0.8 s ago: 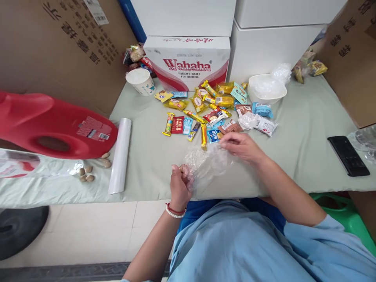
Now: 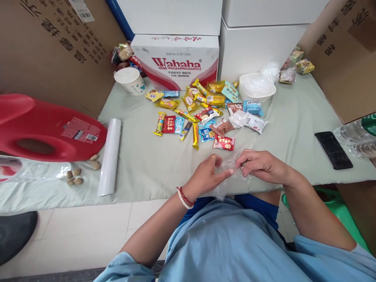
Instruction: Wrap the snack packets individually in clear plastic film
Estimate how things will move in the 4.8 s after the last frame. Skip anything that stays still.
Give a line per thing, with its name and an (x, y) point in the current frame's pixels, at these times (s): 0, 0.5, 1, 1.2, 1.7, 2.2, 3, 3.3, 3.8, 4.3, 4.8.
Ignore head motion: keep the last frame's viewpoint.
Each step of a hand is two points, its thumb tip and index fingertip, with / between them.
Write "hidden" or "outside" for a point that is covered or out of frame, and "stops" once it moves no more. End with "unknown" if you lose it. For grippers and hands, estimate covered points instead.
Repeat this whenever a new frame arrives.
clear plastic film sheet: (230, 174) (209, 173) (218, 169) (213, 172) (219, 168) (207, 170) (221, 165) (217, 169) (225, 167) stops
white paper cup with teal print: (130, 81) (130, 81) (130, 81) (130, 81) (130, 81) (130, 81) (130, 81) (130, 81) (130, 81) (134, 83) (199, 140)
left hand: (233, 168)/(222, 164) (196, 151)/(204, 161) (182, 155)/(183, 160) (189, 147)/(194, 158) (184, 146)/(181, 156) (177, 157)/(171, 163) (183, 170)/(188, 163) (191, 167)/(195, 166) (132, 98)/(135, 97) (138, 95)/(137, 93) (193, 153)/(199, 150)
right hand: (246, 169)/(244, 180) (237, 167)/(239, 180) (243, 163)/(249, 175) (232, 167)/(239, 178) (250, 156)/(258, 165) (214, 160)/(206, 164) (188, 152)/(184, 142) (204, 146)/(199, 144) (193, 173)/(182, 165) (191, 168)/(184, 165) (185, 184)/(184, 180)

